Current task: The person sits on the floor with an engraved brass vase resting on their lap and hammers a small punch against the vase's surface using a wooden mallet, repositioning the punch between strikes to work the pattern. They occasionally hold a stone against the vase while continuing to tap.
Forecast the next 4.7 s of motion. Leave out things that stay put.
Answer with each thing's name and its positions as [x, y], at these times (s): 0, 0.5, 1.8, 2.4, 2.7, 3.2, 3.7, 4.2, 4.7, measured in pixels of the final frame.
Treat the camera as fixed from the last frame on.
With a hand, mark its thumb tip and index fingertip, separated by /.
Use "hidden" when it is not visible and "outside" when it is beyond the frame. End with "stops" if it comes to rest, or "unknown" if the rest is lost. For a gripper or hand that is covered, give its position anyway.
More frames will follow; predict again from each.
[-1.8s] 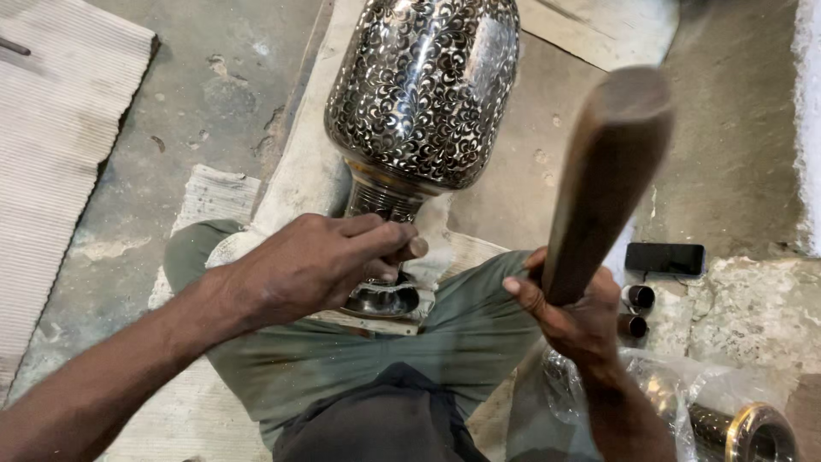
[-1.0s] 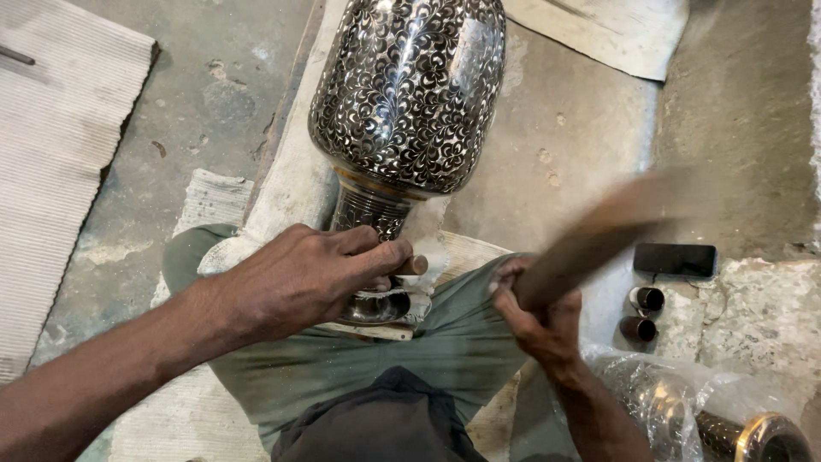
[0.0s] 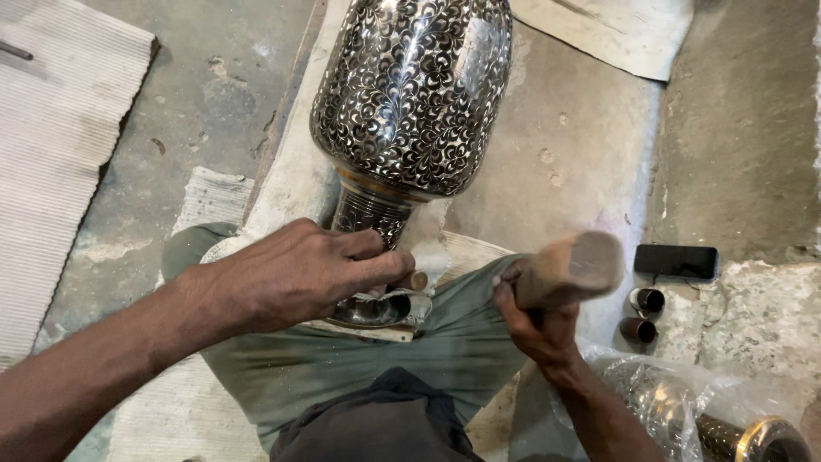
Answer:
wooden mallet stick: [564, 272] [465, 282] [603, 198] [540, 102] [410, 194] [407, 203] [415, 193] [439, 212] [414, 204]
small metal punch: [409, 281] hidden [344, 205] [362, 214] [359, 228] [362, 234] [364, 228] [362, 233] [361, 238]
left hand: [347, 270]/[411, 258] [352, 265]/[415, 268] [364, 253]/[362, 214] [362, 255]/[361, 204] [369, 255]/[362, 206] [370, 254]/[368, 216] [363, 254]/[369, 209] [360, 262]/[366, 226] [365, 266]/[362, 224]
right hand: [513, 284]/[510, 269] [504, 287]/[510, 271] [513, 280]/[521, 271] [532, 220]/[545, 207] [531, 227]/[528, 193] [532, 239]/[536, 202] [535, 244]/[530, 206] [536, 243]/[546, 206] [525, 254]/[524, 208]

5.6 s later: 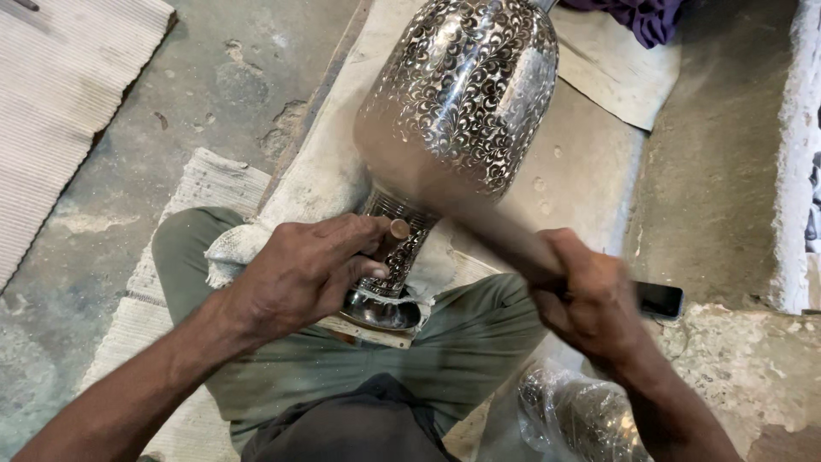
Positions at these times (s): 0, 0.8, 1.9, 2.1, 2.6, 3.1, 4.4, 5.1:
wooden mallet stick: [468, 208] [507, 174] [496, 167] [511, 165] [445, 220] [449, 187] [409, 224] [662, 234]
small metal punch: [394, 236] [390, 246] [394, 237] [397, 237] [386, 245] [374, 228] hidden [430, 268]
left hand: [373, 265]/[396, 229] [371, 274]/[390, 239] [373, 264]/[398, 228] [371, 264]/[400, 228] [371, 265]/[382, 244] [370, 264]/[379, 226] [349, 259]/[372, 240] [391, 277]/[431, 257]
right hand: [525, 264]/[543, 245] [525, 277]/[535, 243] [519, 264]/[530, 232] [528, 262]/[540, 226] [543, 272]/[547, 236] [541, 264]/[541, 222] [524, 268]/[522, 222] [521, 303]/[533, 291]

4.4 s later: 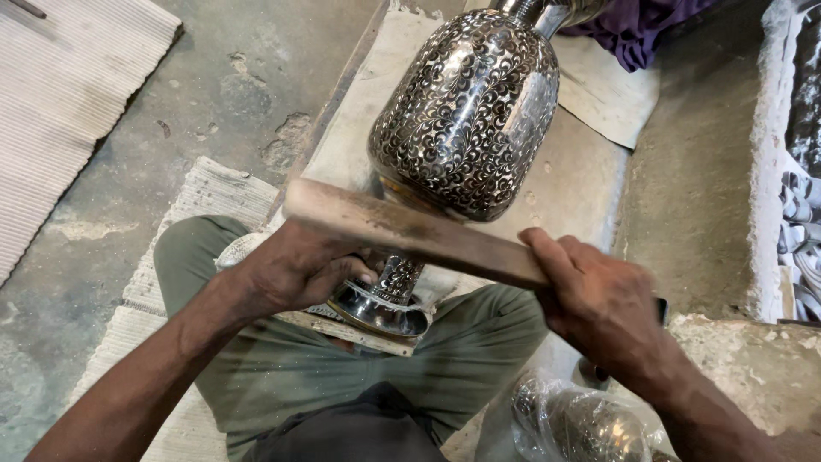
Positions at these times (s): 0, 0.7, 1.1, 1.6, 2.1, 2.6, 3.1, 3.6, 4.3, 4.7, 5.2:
wooden mallet stick: [417, 234] [655, 245] [684, 324] [524, 293] [550, 288] [472, 285] [488, 280] [678, 299] [485, 256] [463, 255] [472, 253]
small metal punch: hidden [439, 276] [439, 281] [437, 279] [440, 285] [441, 277] [443, 268] [444, 260] [444, 258] [442, 262] [438, 267]
left hand: [357, 267]/[381, 248] [401, 285]/[440, 265] [399, 287]/[437, 268] [395, 271]/[422, 272] [391, 267]/[444, 272] [378, 272]/[417, 271] [403, 266]/[425, 255] [402, 267]/[442, 243] [386, 256]/[435, 245] [387, 255]/[442, 246] [381, 251]/[437, 252]
right hand: [527, 277]/[527, 232] [523, 311]/[533, 300] [515, 313]/[535, 300] [514, 305]/[525, 298] [518, 308]/[530, 300] [529, 307]/[538, 300] [528, 312]/[543, 304] [524, 302]/[537, 302] [515, 297]/[530, 270] [515, 298]/[536, 266] [524, 295]/[543, 261]

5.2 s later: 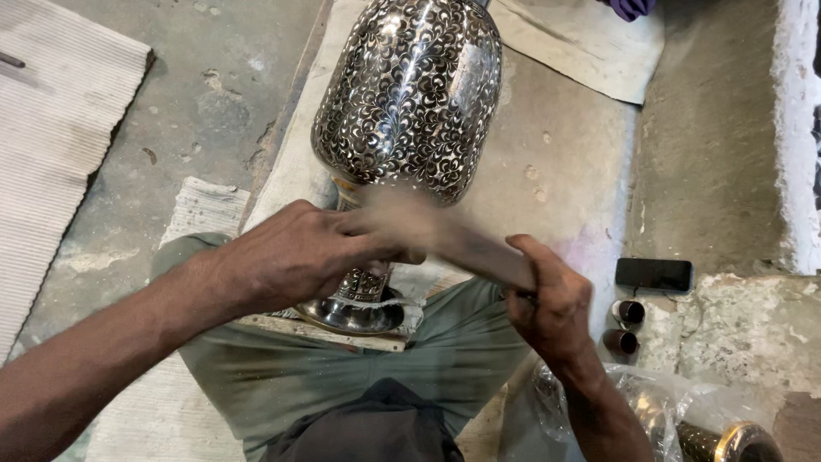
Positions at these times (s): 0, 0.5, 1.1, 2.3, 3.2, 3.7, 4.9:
wooden mallet stick: [452, 237] [445, 237] [583, 235] [477, 247] [564, 271] [648, 266] [462, 254]
small metal punch: [410, 257] [417, 249] [424, 240] [427, 249] [410, 253] [437, 243] hidden
left hand: [351, 248]/[406, 242] [374, 252]/[390, 230] [379, 249]/[428, 223] [382, 249]/[427, 236] [367, 250]/[405, 237] [384, 240]/[436, 227] [392, 251]/[437, 228]
right hand: [512, 275]/[524, 237] [515, 280]/[523, 254] [504, 276]/[518, 265] [503, 278]/[513, 255] [517, 281]/[525, 261] [497, 302]/[517, 288] [484, 284]/[498, 283]

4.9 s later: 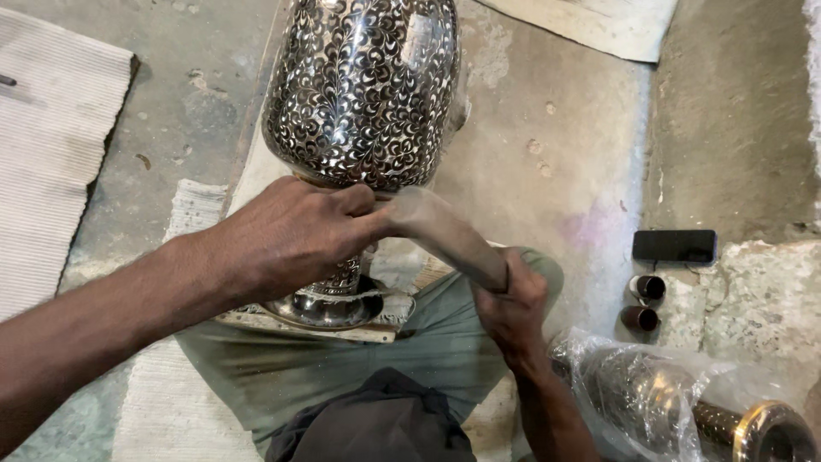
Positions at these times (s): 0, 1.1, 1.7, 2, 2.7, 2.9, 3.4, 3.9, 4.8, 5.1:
wooden mallet stick: [449, 237] [519, 250] [636, 152] [590, 88] [429, 104] [415, 150] [381, 143] [377, 151] [608, 38] [442, 65]
small metal punch: hidden [404, 239] [312, 180] [340, 188] [346, 177] [343, 176] [342, 185] [342, 188] [334, 173] [332, 174]
left hand: [365, 239]/[409, 212] [354, 233]/[400, 221] [330, 211]/[315, 166] [326, 209]/[337, 164] [334, 206]/[337, 145] [334, 208]/[331, 143] [335, 205]/[338, 141] [333, 208]/[340, 146] [336, 209]/[324, 146] [338, 210]/[323, 145]
right hand: [474, 267]/[488, 264] [489, 262]/[500, 258] [525, 244]/[544, 232] [523, 214]/[544, 202] [528, 187]/[541, 148] [521, 184]/[525, 151] [519, 189]/[510, 140] [522, 190]/[508, 138] [515, 173]/[538, 153] [519, 173]/[533, 153]

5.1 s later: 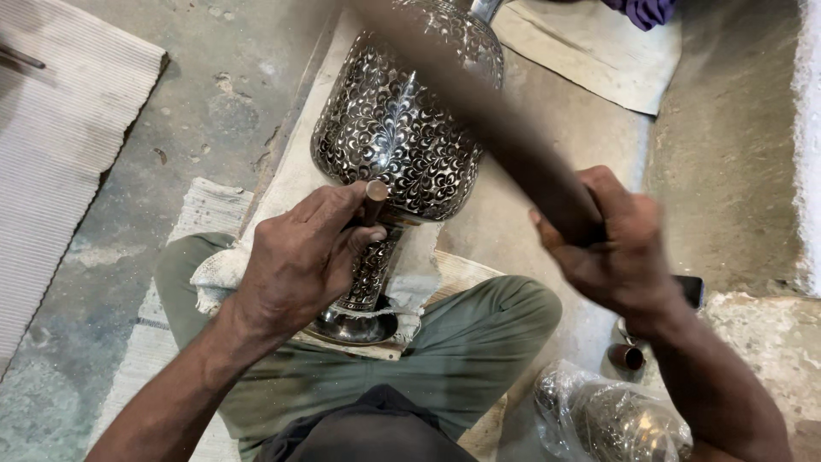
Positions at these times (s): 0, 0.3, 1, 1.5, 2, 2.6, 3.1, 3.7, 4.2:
wooden mallet stick: [481, 109] [428, 157] [414, 173] [440, 130] [436, 144] [457, 97] [425, 111] [421, 117] [414, 165]
small metal punch: [373, 200] [372, 199] [370, 209] [372, 201] [346, 194] [352, 193] [356, 193] [357, 196] [356, 204]
left hand: [372, 233]/[372, 173] [367, 230]/[371, 172] [353, 230]/[378, 180] [363, 230]/[377, 184] [362, 232]/[353, 180] [367, 230]/[353, 179] [368, 231]/[353, 190] [358, 227]/[351, 180] [359, 233]/[355, 188]
right hand: [542, 216]/[557, 199] [543, 223]/[558, 203] [541, 219]/[548, 201] [546, 220]/[551, 199] [550, 218]/[552, 190] [542, 196]/[547, 176] [519, 194]/[535, 192] [530, 207]/[544, 199] [544, 202]/[554, 191]

